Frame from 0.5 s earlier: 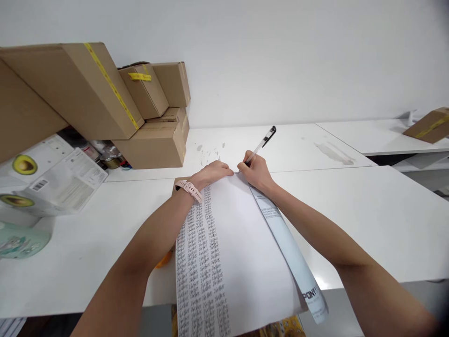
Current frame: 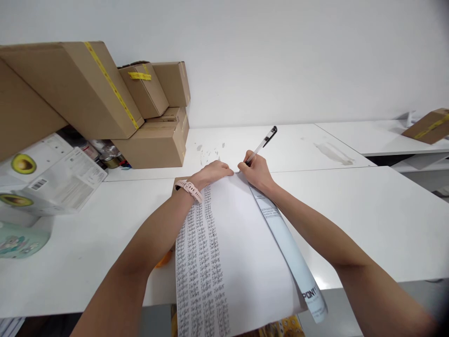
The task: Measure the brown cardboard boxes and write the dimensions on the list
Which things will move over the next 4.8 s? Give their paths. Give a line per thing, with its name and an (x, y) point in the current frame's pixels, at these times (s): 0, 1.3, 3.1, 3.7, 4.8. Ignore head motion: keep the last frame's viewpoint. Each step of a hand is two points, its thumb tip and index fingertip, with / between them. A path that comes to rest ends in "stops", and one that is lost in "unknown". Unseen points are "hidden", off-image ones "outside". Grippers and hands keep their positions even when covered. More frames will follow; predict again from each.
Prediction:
black and clear pen: (260, 146) (314, 199) (385, 278) (283, 252) (280, 258)
handwritten paper list: (239, 253) (241, 251) (330, 229) stops
yellow tape measure: (164, 259) (164, 259) (160, 260) (147, 270) (115, 229)
left hand: (232, 175)/(226, 177) (232, 176)/(226, 177) (172, 255)/(167, 228) (157, 266)/(144, 253) (115, 216)/(128, 206)
right hand: (242, 166)/(247, 166) (294, 166)/(285, 167) (408, 283)/(404, 273) (304, 250)/(288, 230) (268, 186)/(275, 199)

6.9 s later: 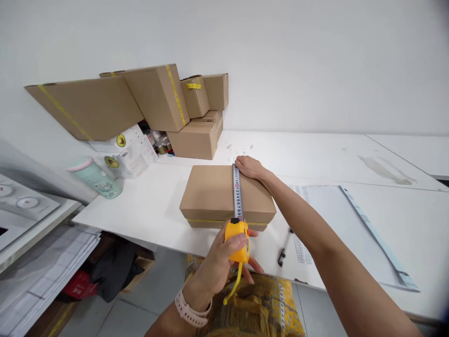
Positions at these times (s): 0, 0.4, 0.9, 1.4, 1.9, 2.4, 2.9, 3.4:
brown cardboard box with yellow tape: (227, 196) (227, 196) (227, 196) (233, 197) (233, 191) (234, 187) (234, 187) (222, 182)
yellow tape measure: (237, 240) (239, 247) (173, 247) (176, 208) (240, 262) (241, 262) (243, 258) (230, 269)
left hand: (245, 232)/(248, 223) (248, 239)/(252, 229) (191, 251)/(176, 226) (187, 212)/(180, 193) (258, 276)/(248, 238) (258, 277)/(250, 242) (260, 273)/(250, 240) (248, 284)/(236, 247)
right hand: (236, 160)/(237, 168) (236, 162)/(237, 170) (288, 168)/(277, 173) (270, 180)/(272, 176) (270, 166)/(260, 165) (264, 163)/(244, 156) (261, 161)/(247, 155) (245, 195)/(241, 188)

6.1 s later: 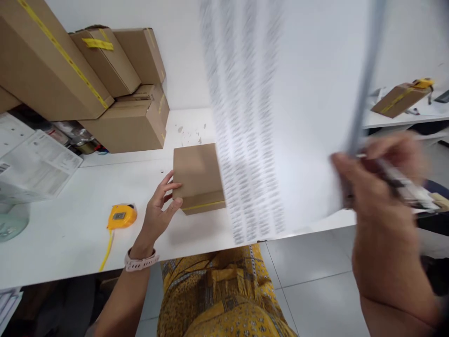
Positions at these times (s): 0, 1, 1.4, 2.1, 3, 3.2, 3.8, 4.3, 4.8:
black and clear pen: (400, 183) (239, 134) (242, 124) (237, 127) stops
handwritten paper list: (291, 108) (237, 215) (239, 212) (245, 212) stops
brown cardboard box with yellow tape: (201, 178) (189, 199) stops
left hand: (180, 197)/(179, 185) (227, 187)/(231, 169) (228, 194)/(230, 171) (210, 154)/(210, 151) (209, 152)/(209, 156) stops
right hand: (333, 164)/(368, 165) (232, 119)/(225, 131) (217, 122)/(224, 134) (213, 139)/(224, 142) (215, 146)/(224, 147) stops

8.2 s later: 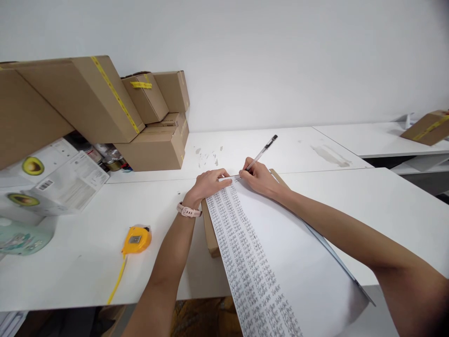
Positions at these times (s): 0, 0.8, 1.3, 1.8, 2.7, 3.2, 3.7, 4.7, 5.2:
black and clear pen: (259, 155) (258, 154) (261, 154) (311, 153) (308, 209) hidden hidden hidden hidden
handwritten paper list: (277, 257) (278, 258) (278, 257) (274, 255) (275, 261) (348, 229) (371, 255) stops
yellow tape measure: (137, 240) (137, 240) (137, 240) (137, 240) (137, 240) (137, 240) (141, 239) (194, 243) (177, 221)
left hand: (231, 180)/(229, 182) (231, 180)/(229, 183) (231, 180)/(229, 183) (230, 181)/(228, 184) (232, 183)/(230, 186) (198, 182)/(196, 171) (154, 239)/(133, 229) (188, 237)/(201, 217) (174, 215)/(184, 210)
right hand: (242, 173)/(246, 174) (243, 173)/(247, 174) (243, 173)/(247, 173) (278, 146)/(278, 145) (329, 241)/(333, 242) (372, 247)/(387, 249) unknown

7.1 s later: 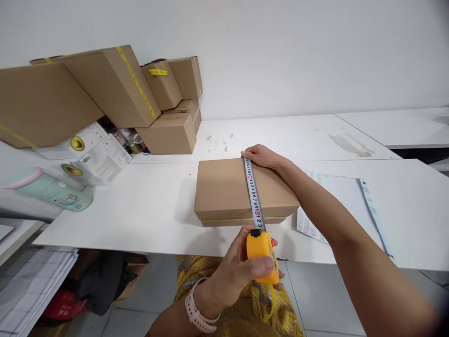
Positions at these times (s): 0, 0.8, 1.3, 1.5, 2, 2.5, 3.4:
brown cardboard box with yellow tape: (243, 192) (243, 192) (244, 193) (247, 196) (249, 173) (248, 171) (247, 170)
yellow tape measure: (262, 256) (266, 263) (194, 241) (187, 219) (239, 242) (245, 250) (248, 253)
left hand: (277, 267)/(267, 239) (279, 280)/(271, 247) (200, 248)/(191, 223) (199, 225)/(190, 199) (252, 267)/(246, 221) (257, 274)/(253, 233) (260, 280)/(255, 237)
right hand: (239, 155)/(250, 162) (242, 151)/(248, 158) (290, 203)/(283, 183) (284, 183)/(283, 172) (276, 147)/(267, 149) (272, 147)/(255, 137) (268, 145)/(253, 142)

